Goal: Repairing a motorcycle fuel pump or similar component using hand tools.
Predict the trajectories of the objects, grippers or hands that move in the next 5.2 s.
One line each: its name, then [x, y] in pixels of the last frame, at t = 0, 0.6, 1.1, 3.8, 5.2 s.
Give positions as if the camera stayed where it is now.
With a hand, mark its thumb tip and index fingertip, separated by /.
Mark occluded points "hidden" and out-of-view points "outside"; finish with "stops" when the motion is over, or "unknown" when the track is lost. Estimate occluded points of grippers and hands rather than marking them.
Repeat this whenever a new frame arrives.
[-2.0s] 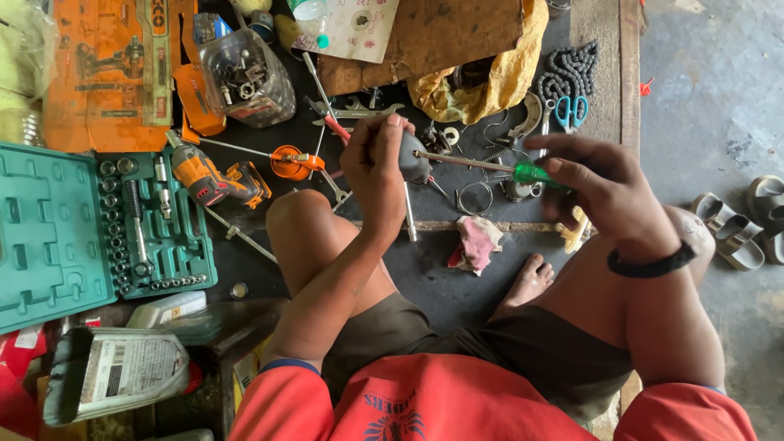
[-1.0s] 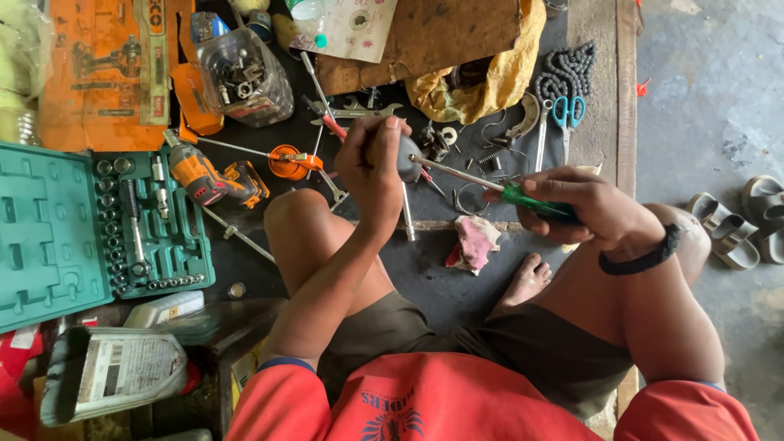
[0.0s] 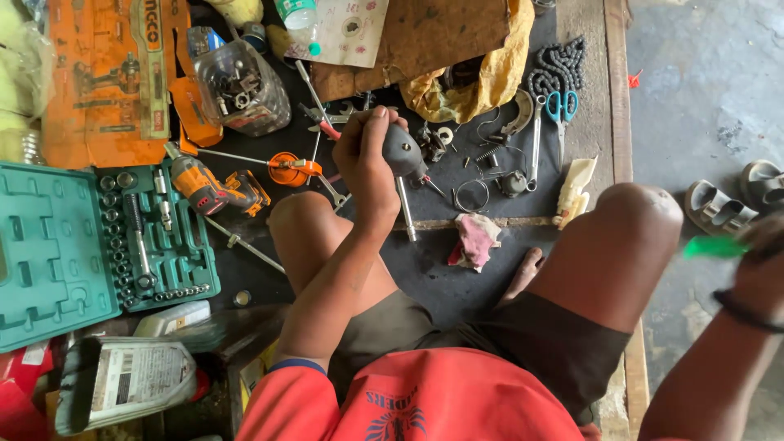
dark grey rounded motorcycle component: [401, 149] [406, 153] [409, 154] [413, 155] [418, 176]
left hand: [380, 113]/[389, 120] [388, 116]/[397, 120] [392, 117]/[401, 121] [394, 112]/[404, 120] [397, 127]/[411, 138]

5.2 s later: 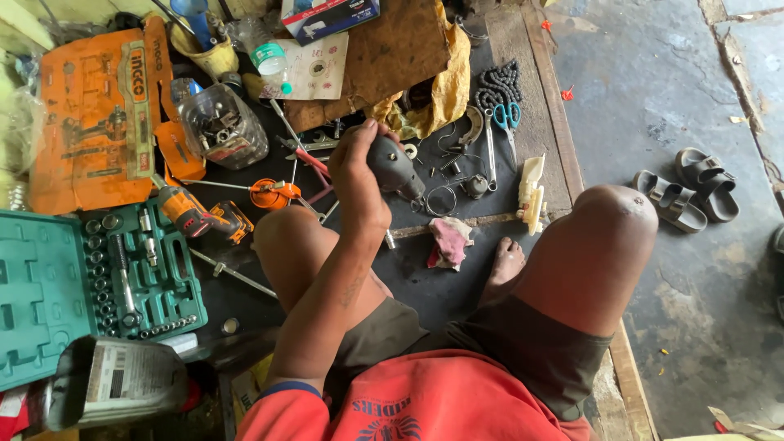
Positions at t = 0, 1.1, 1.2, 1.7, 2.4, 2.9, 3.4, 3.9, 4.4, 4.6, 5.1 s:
dark grey rounded motorcycle component: [391, 165] [404, 133] [406, 130] [397, 114] [400, 115] [395, 118] [396, 122] [400, 123] [402, 128] [399, 125] [397, 123]
green-handled screwdriver: hidden [743, 65] [598, 60] [485, 116] [483, 120] [473, 123] [476, 137] stops
left hand: [368, 123]/[381, 133] [391, 91]/[399, 105] [391, 86]/[403, 102] [382, 81]/[387, 85] [386, 81]/[393, 89] [375, 84]/[382, 88] [381, 87]/[387, 94] [389, 88]/[391, 97] [390, 96]/[389, 103] [384, 91]/[388, 100] [385, 89]/[387, 97]
right hand: [534, 367]/[533, 368] [723, 86]/[714, 63] [631, 79]/[627, 54] [512, 122]/[505, 105] [508, 131]/[503, 109] [493, 141]/[485, 120] [499, 139]/[480, 132] [507, 132]/[479, 146] [497, 143]/[478, 125] [511, 136]/[495, 123] [510, 129]/[480, 157]

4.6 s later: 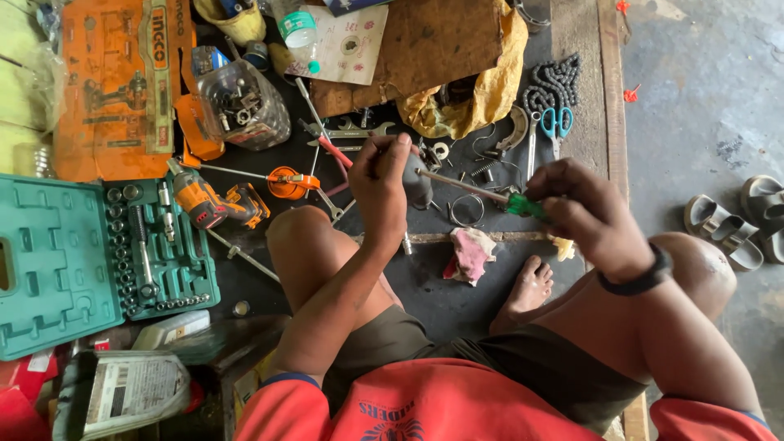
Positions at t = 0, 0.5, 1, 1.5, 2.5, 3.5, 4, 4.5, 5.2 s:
right hand: [544, 209]/[528, 189] [544, 201]/[505, 222] [520, 226]/[503, 204] [542, 212]/[509, 215] [539, 209]/[509, 206] [533, 220]/[517, 190] [542, 201]/[502, 211] [530, 220]/[503, 199] [529, 208]/[507, 209]

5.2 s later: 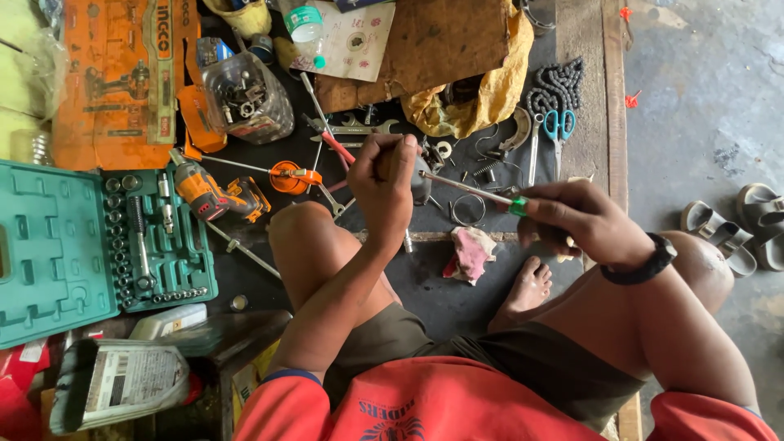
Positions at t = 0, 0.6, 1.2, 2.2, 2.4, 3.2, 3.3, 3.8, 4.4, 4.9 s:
dark grey rounded motorcycle component: [419, 179] [418, 178] [407, 166] [410, 173] [409, 170] [410, 171] [410, 171] [413, 173] [408, 169] [407, 169]
left hand: [409, 139]/[408, 144] [408, 139]/[407, 145] [391, 128]/[398, 137] [395, 133]/[400, 147] [393, 131]/[401, 140] [395, 132]/[402, 143] [393, 131]/[401, 142] [401, 132]/[406, 144] [391, 129]/[398, 136] [392, 130]/[398, 136]
right hand: [532, 205]/[509, 206] [517, 222]/[505, 190] [550, 194]/[507, 183] [520, 213]/[512, 184] [544, 214]/[525, 181] [543, 210]/[520, 188] [551, 201]/[524, 184] [523, 215]/[510, 180] [540, 202]/[507, 204] [545, 197]/[531, 182]

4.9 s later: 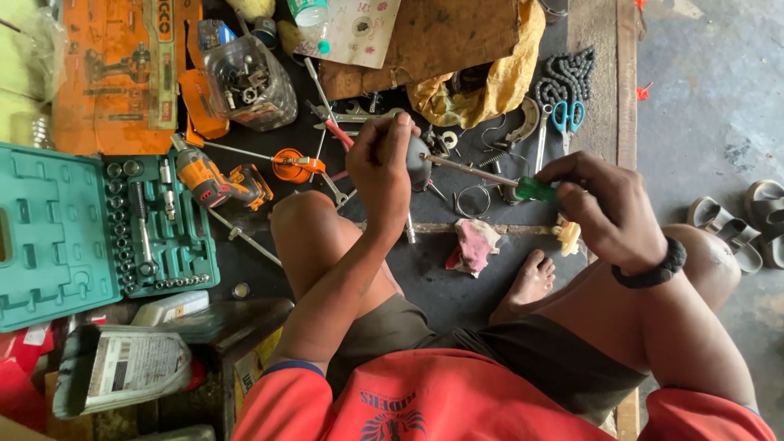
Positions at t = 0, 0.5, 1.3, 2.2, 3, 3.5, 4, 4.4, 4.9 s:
green-handled screwdriver: [513, 185] [514, 171] [529, 167] [523, 168] [523, 174] [526, 171] [525, 170] [521, 173] [532, 167]
left hand: [402, 119]/[408, 126] [395, 117]/[404, 122] [404, 120]/[411, 129] [396, 117]/[405, 122] [400, 121]/[407, 126] [403, 120]/[411, 129] [401, 119]/[408, 127] [398, 119]/[405, 124] [414, 127]/[422, 136]
right hand: [558, 192]/[544, 177] [584, 168]/[557, 160] [582, 169]/[586, 156] [576, 171]/[569, 156] [562, 181]/[560, 170] [573, 169]/[572, 159] [573, 174]/[577, 162] [576, 169]/[574, 155] [587, 161]/[585, 152]

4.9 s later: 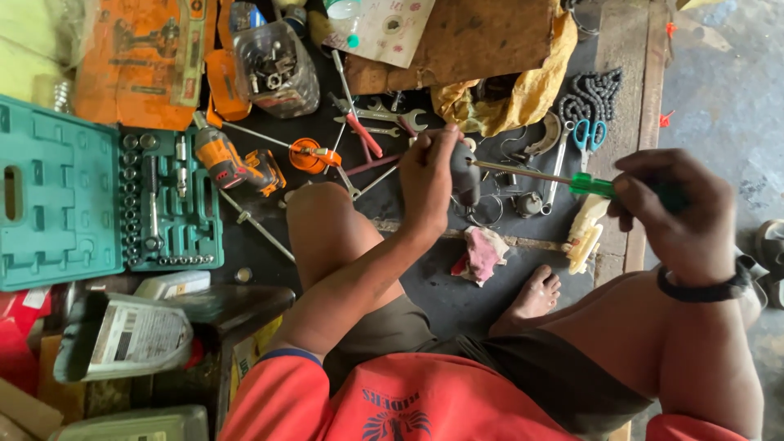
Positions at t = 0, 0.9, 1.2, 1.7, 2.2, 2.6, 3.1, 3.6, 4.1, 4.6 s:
dark grey rounded motorcycle component: [462, 168] [446, 151] [437, 144] [446, 140] [442, 134] [442, 137] [441, 157] [435, 190] [427, 183] [436, 187]
green-handled screwdriver: [567, 181] [543, 150] [537, 137] [539, 120] [532, 108] [533, 113] [544, 160] [539, 205] [529, 200] [541, 198]
left hand: [452, 130]/[459, 140] [434, 107]/[443, 125] [429, 95]/[436, 113] [436, 97]/[445, 115] [432, 94]/[441, 112] [431, 94]/[440, 112] [430, 109]/[442, 129] [421, 146]/[434, 158] [408, 142]/[424, 153] [414, 144]/[432, 155]
right hand: [625, 181]/[623, 173] [606, 135]/[592, 139] [594, 119]/[584, 129] [592, 91]/[585, 96] [583, 77]/[576, 78] [582, 79]/[575, 82] [598, 145]/[592, 154] [601, 199]/[584, 201] [568, 216]/[573, 200] [606, 186]/[582, 193]

